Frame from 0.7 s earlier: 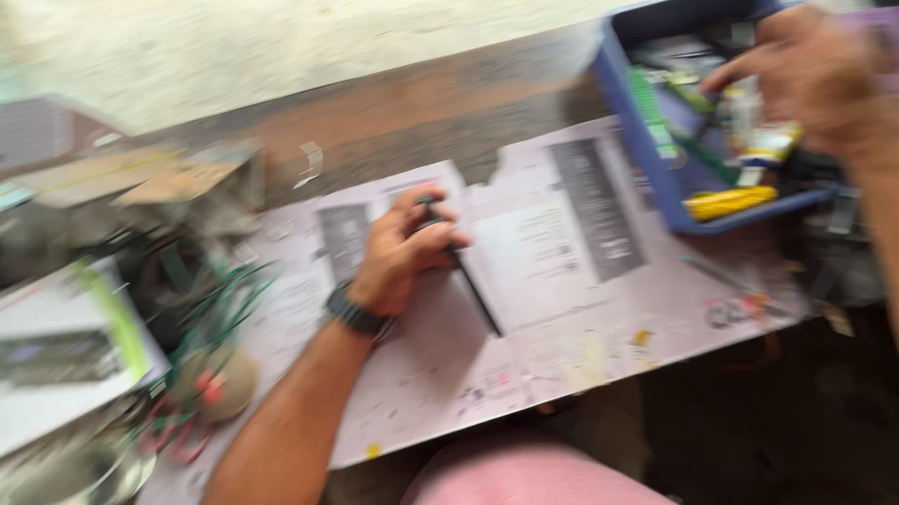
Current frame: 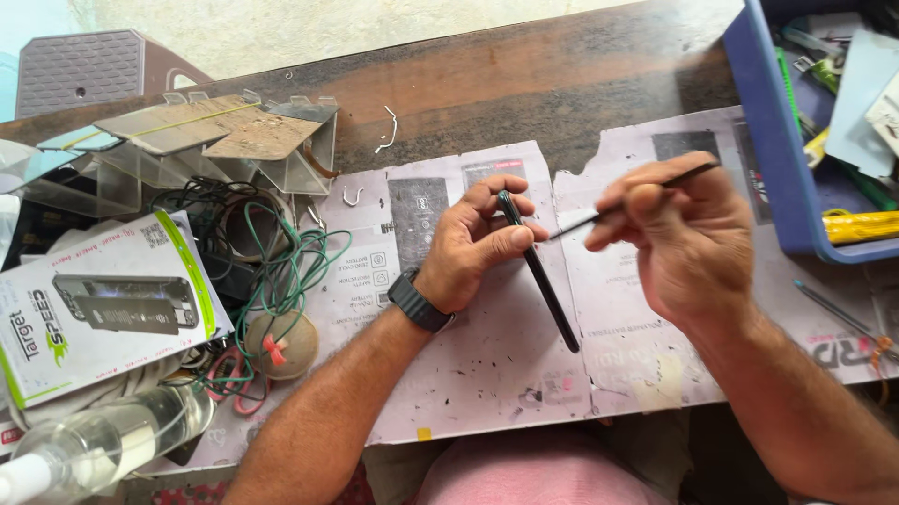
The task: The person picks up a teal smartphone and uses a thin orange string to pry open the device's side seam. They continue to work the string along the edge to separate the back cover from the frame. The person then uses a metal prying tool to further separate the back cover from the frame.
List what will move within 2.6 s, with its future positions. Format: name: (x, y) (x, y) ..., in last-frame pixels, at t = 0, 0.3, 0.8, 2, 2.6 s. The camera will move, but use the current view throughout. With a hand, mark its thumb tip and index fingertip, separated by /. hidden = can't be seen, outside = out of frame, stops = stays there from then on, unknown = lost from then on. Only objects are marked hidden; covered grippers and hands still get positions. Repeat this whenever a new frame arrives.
teal smartphone: (539, 272) (543, 259) (548, 257) (558, 255) (551, 257)
flat metal prying tool: (632, 201) (664, 232) (667, 250) (680, 258) (755, 260)
left hand: (525, 233)/(523, 185) (528, 227)/(526, 177) (535, 228)/(528, 175) (548, 225)/(530, 176) (553, 245)/(535, 180)
right hand: (654, 189)/(641, 191) (669, 225)/(668, 220) (654, 238)/(671, 238) (596, 268)/(611, 260) (679, 264)/(684, 249)

